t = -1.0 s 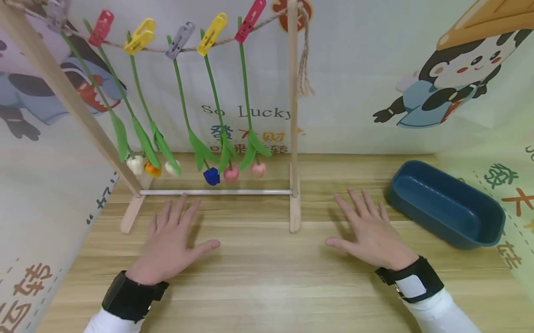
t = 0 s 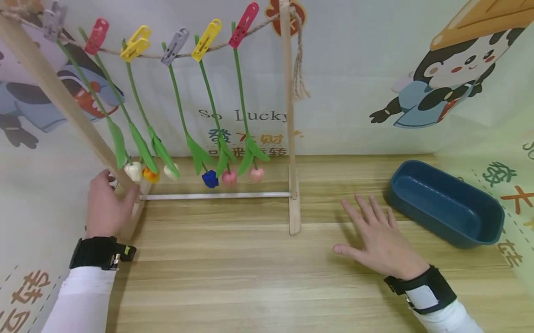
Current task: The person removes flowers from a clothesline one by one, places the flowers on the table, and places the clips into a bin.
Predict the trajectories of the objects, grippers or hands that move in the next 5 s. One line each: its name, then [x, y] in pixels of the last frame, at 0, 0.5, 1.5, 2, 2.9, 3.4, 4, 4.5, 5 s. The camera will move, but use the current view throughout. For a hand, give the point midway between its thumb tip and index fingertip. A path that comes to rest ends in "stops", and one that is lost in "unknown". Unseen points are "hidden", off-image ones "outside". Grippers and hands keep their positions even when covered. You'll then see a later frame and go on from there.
wooden clothesline rack: [216, 195] [216, 196] [240, 199] [256, 202] [278, 207] [281, 207] stops
white tulip: [111, 124] [108, 126] [141, 131] [165, 134] [197, 138] [205, 140] stops
orange tulip: [133, 127] [129, 130] [163, 134] [187, 134] [218, 139] [226, 141] stops
cream white tulip: [151, 129] [148, 134] [182, 137] [206, 137] [237, 142] [245, 142] stops
blue tulip: [188, 134] [186, 136] [218, 141] [242, 138] [275, 145] [282, 146] stops
pink tulip: [220, 130] [219, 132] [254, 137] [277, 138] [311, 147] [318, 146] stops
gray clip: [54, 20] [54, 21] [103, 25] [137, 27] [187, 32] [200, 31] stops
red clip: [97, 36] [96, 36] [143, 41] [176, 44] [227, 48] [238, 47] [234, 49] stops
yellow clip: [136, 43] [135, 45] [181, 49] [212, 51] [262, 56] [273, 56] [275, 55] [275, 55] hidden
gray clip: [175, 46] [173, 47] [220, 51] [252, 53] [302, 59] [314, 58] [315, 58] [315, 58] hidden
yellow clip: [207, 40] [205, 40] [252, 44] [287, 46] [340, 52] [353, 51] [356, 48] stops
left hand: [128, 176] [131, 180] [156, 184] [173, 186] [197, 190] [202, 190] [187, 179] [189, 138] [200, 100]

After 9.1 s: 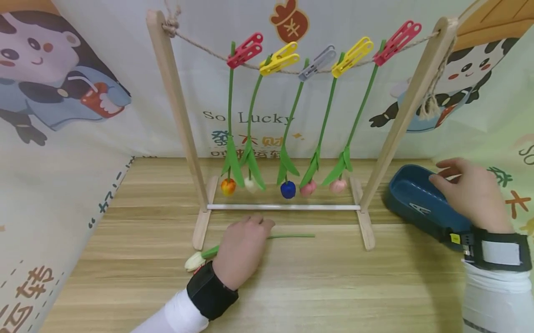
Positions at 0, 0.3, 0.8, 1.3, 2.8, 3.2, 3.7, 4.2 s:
orange tulip: [230, 141] [230, 141] [230, 141] [230, 141] [214, 155] [217, 177] [231, 231] [237, 245]
red clip: [245, 51] [245, 51] [245, 51] [245, 51] [271, 52] [314, 95] [394, 145] [429, 181]
left hand: [260, 225] [253, 203] [223, 144] [226, 114] [214, 139] [223, 165] [248, 209] [258, 230]
right hand: [417, 171] [422, 135] [363, 82] [259, 52] [276, 52] [318, 101] [391, 148] [415, 181]

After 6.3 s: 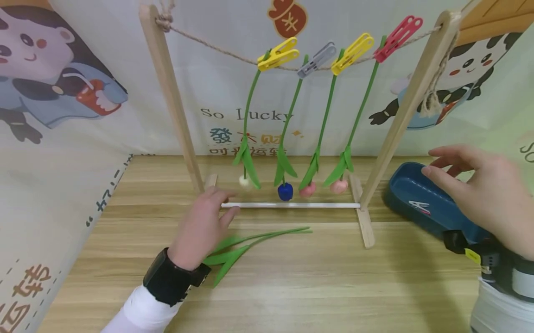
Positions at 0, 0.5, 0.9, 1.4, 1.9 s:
left hand: [235, 200] [222, 155] [228, 128] [239, 113] [243, 115]
right hand: [411, 162] [377, 127] [324, 76] [281, 58] [280, 58]

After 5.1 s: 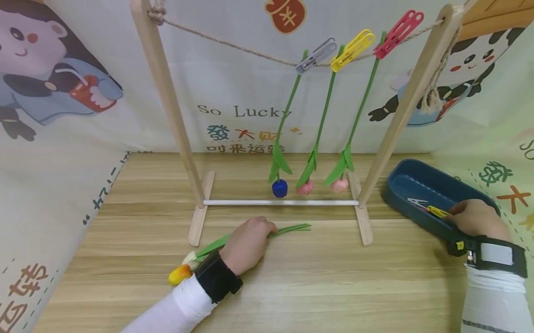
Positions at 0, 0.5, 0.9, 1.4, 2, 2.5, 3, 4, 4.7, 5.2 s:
blue tulip: [276, 143] [276, 143] [276, 143] [276, 143] [276, 143] [278, 142] [277, 143] [259, 180] [246, 232] [251, 243]
gray clip: [316, 56] [316, 56] [316, 56] [316, 56] [316, 56] [317, 56] [319, 55] [355, 64] [413, 155] [448, 192]
left hand: [265, 229] [264, 230] [261, 207] [257, 155] [271, 121] [276, 123] [276, 125] [261, 156] [261, 207] [263, 225]

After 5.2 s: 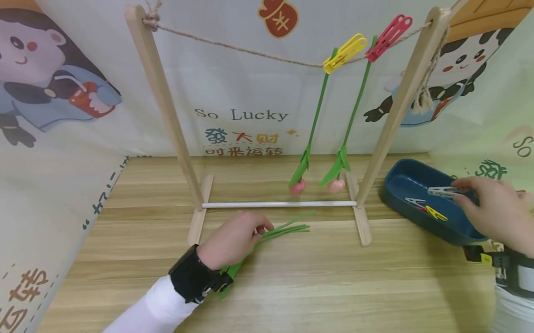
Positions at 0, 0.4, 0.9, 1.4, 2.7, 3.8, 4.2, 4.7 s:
blue tulip: [246, 245] [246, 244] [245, 246] [239, 255] stops
pink tulip: [309, 146] [309, 146] [309, 146] [309, 146] [309, 146] [310, 147] [306, 148] [301, 158]
gray clip: [446, 192] [445, 205] [445, 218] [441, 218] hidden hidden hidden hidden
yellow clip: [345, 53] [345, 53] [345, 53] [345, 53] [345, 53] [344, 57] [344, 53] [354, 39]
left hand: [261, 228] [263, 234] [261, 236] [261, 233] [280, 146] [311, 114] [308, 116] [304, 125]

